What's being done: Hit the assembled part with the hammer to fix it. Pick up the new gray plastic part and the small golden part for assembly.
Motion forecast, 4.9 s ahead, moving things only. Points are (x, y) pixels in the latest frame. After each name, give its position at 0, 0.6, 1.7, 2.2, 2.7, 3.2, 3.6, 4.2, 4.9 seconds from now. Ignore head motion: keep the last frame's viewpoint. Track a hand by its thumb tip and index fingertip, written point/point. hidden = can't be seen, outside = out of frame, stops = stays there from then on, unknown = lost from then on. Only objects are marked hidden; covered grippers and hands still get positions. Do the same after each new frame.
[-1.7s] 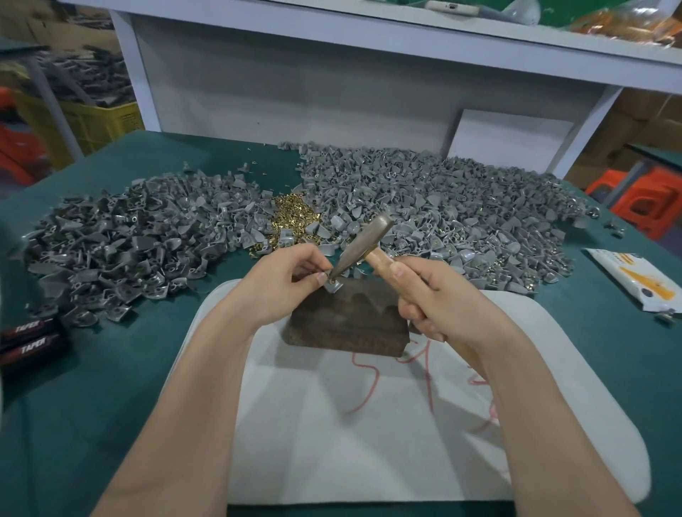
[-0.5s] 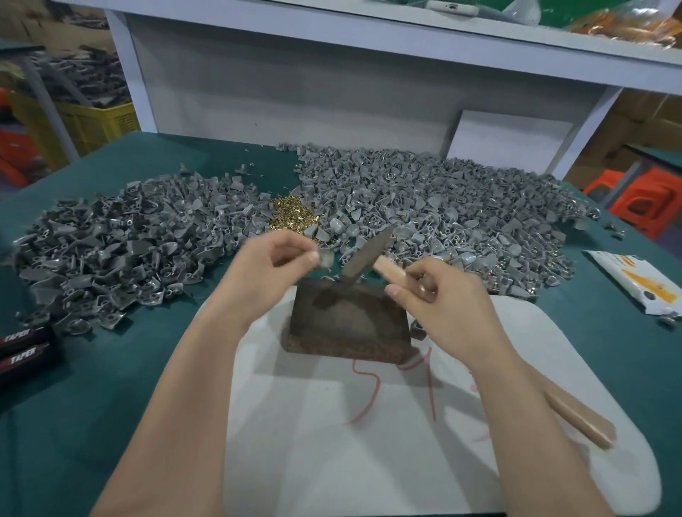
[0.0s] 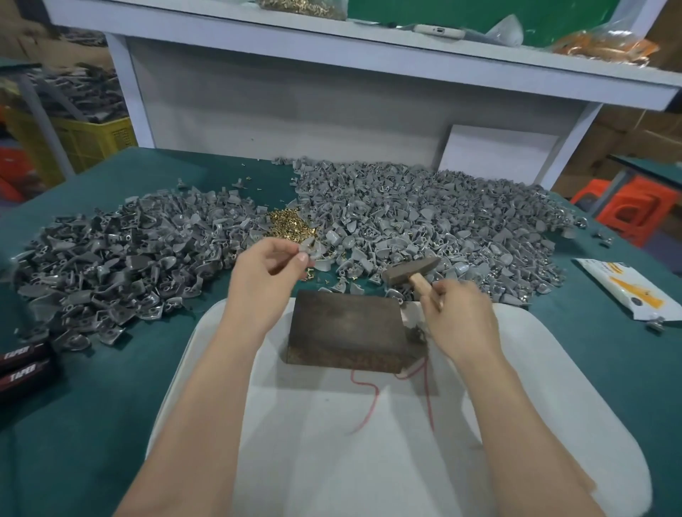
hammer with wooden handle: (432, 298) (486, 374) stops
small gray plastic part: hidden hidden hidden (254, 245) (267, 247) (330, 241) (358, 295) (356, 292) (353, 299)
left hand: (305, 254)/(306, 249) (237, 236)/(235, 219) (232, 235)/(241, 240) (238, 239)/(250, 231) (260, 243)/(263, 228) (337, 263)/(333, 247) (355, 283)/(360, 287) (354, 275)/(359, 277) (353, 299)/(351, 295)
right hand: (425, 288)/(434, 290) (307, 223)/(305, 203) (290, 256)/(276, 254) (296, 274)/(301, 273) (300, 272)/(301, 266) (380, 255)/(374, 252) (371, 281)/(356, 274) (357, 276)/(357, 273) (359, 288)/(355, 289)

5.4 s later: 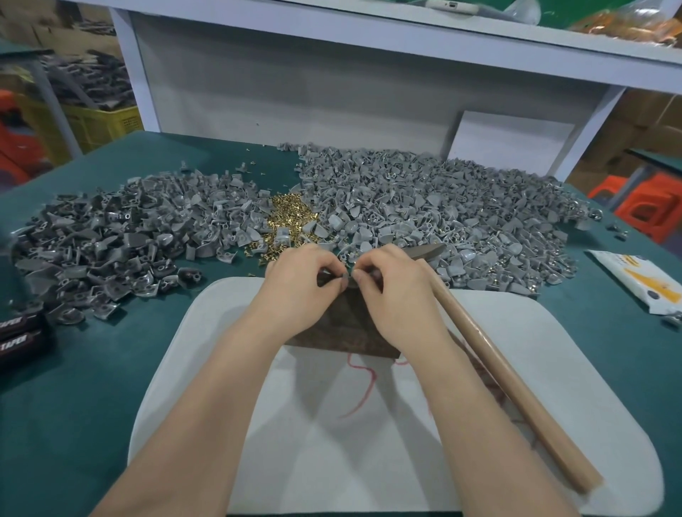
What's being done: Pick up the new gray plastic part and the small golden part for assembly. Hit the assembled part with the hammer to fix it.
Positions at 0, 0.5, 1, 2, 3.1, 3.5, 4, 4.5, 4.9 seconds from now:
hammer with wooden handle: (483, 346) (483, 346) (483, 346) (428, 247) (372, 245) (372, 244) (368, 246) (363, 247) (379, 245)
small gray plastic part: (350, 281) (348, 277) (347, 277) (331, 273) (354, 276) stops
left hand: (346, 275)/(350, 278) (348, 274)/(348, 275) (348, 274)/(348, 277) (331, 270)/(328, 274) (354, 283)/(347, 285) (356, 282)/(348, 284) (355, 281)/(350, 284) (353, 283)/(347, 281) (345, 278)/(343, 280)
right hand: (357, 268)/(354, 272) (360, 262)/(353, 262) (355, 267)/(351, 267) (402, 238)/(390, 201) (357, 270)/(356, 266) (362, 271)/(354, 265) (362, 270)/(352, 252) (369, 263)/(342, 225) (378, 262)/(364, 262)

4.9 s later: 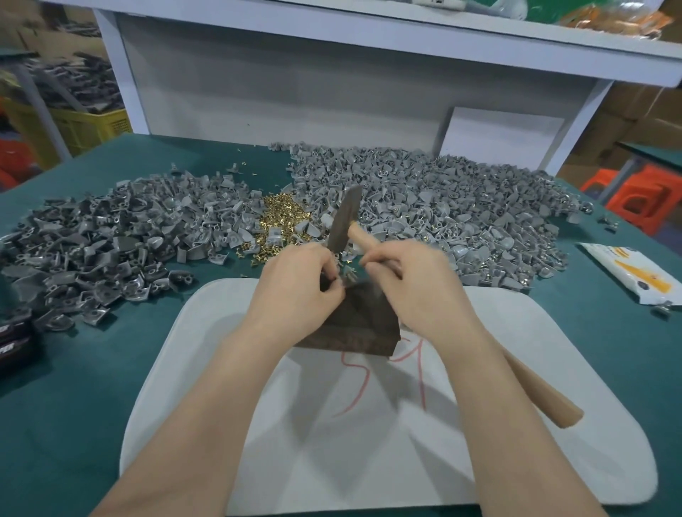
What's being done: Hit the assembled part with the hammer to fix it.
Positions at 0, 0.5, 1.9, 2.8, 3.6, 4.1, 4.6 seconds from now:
hammer with wooden handle: (368, 243) (420, 246) (369, 245) (360, 244) (377, 242) (366, 244) (366, 245)
small gray plastic part: (347, 276) (332, 273) (350, 275) (351, 278) (356, 283) (350, 279) (351, 278)
left hand: (337, 277)/(335, 279) (327, 271)/(323, 276) (348, 284)/(343, 286) (351, 281)/(342, 288) (348, 283)/(344, 287) stops
right hand: (369, 260)/(355, 261) (401, 239)/(390, 199) (354, 270)/(351, 269) (355, 270)/(354, 268) (361, 274)/(355, 268) (356, 269)/(350, 272) (358, 269)/(348, 271)

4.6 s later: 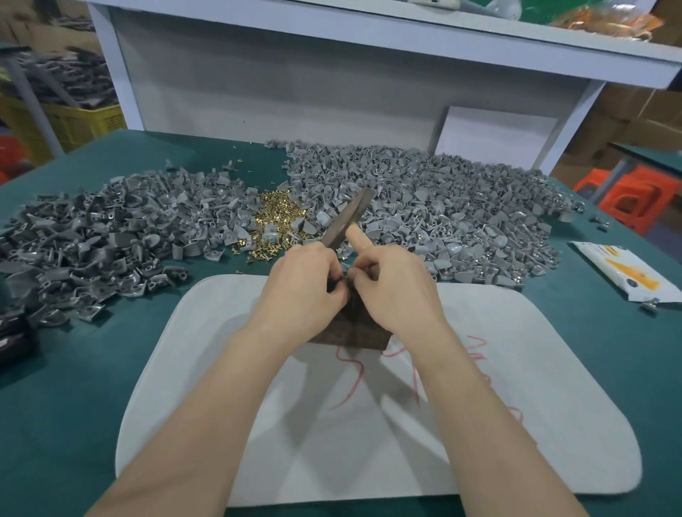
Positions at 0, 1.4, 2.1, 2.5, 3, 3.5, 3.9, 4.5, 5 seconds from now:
hammer with wooden handle: (361, 241) (359, 239) (414, 241) (422, 234) (419, 246) (425, 237) (414, 233) (398, 270) (406, 254)
small gray plastic part: (346, 274) (346, 273) (325, 272) (326, 271) (335, 273) (333, 269) (334, 271) (334, 277) (333, 271)
left hand: (340, 279)/(335, 284) (342, 276)/(338, 279) (320, 267)/(315, 275) (319, 267)/(312, 280) (329, 272)/(325, 277) stops
right hand: (353, 265)/(343, 267) (350, 266)/(344, 256) (389, 235)/(379, 196) (395, 229)/(388, 188) (394, 247)/(383, 207) (401, 234)/(396, 195) (396, 229)/(389, 185) (374, 270)/(359, 240) (393, 252)/(381, 220)

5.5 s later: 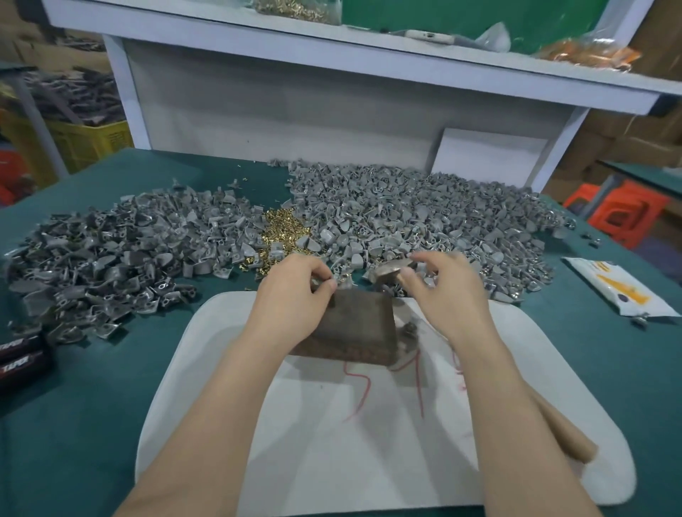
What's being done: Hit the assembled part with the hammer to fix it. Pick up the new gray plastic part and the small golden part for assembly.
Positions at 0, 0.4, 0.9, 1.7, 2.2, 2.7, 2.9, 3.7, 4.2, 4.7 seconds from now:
hammer with wooden handle: (426, 293) (479, 352) stops
small gray plastic part: hidden hidden hidden (272, 244) (262, 230) (348, 260) (354, 296) (353, 290) (353, 294) (347, 295)
left hand: (334, 275)/(335, 282) (290, 229)/(283, 211) (193, 211)/(175, 187) (280, 239)/(273, 229) (262, 232)/(257, 225) (345, 261)/(343, 264) (350, 291)/(349, 293) (350, 269)/(352, 274) (350, 292)/(345, 285) (347, 291)/(343, 293)
right hand: (399, 265)/(404, 255) (357, 214)/(383, 176) unknown

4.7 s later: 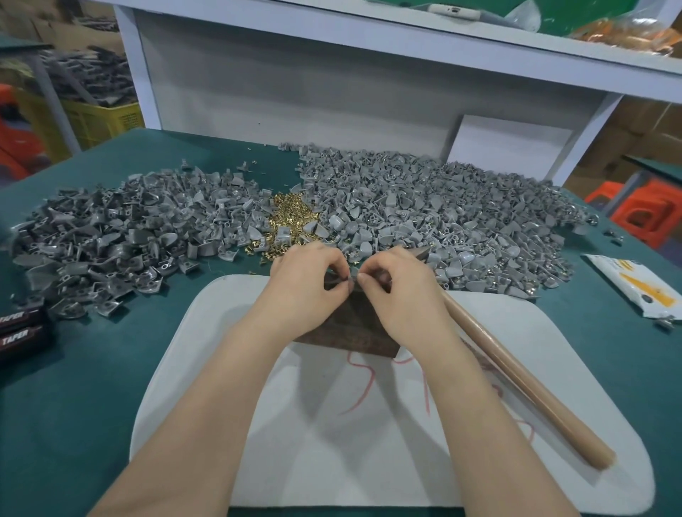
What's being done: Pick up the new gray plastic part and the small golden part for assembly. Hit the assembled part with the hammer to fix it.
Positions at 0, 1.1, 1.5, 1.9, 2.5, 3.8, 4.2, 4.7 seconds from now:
hammer with wooden handle: (492, 346) (492, 346) (492, 346) (492, 346) (492, 346) (424, 277) (427, 274) (444, 242)
left hand: (354, 279)/(350, 280) (358, 278)/(349, 280) (357, 277)/(348, 280) (356, 278)/(348, 281) (356, 277)/(348, 279) (343, 275)/(336, 280) stops
right hand: (358, 273)/(355, 276) (362, 270)/(358, 272) (359, 268)/(357, 268) (361, 269)/(358, 273) (367, 270)/(363, 273) (395, 270)/(381, 240) (398, 267)/(386, 238) (417, 239)/(411, 197)

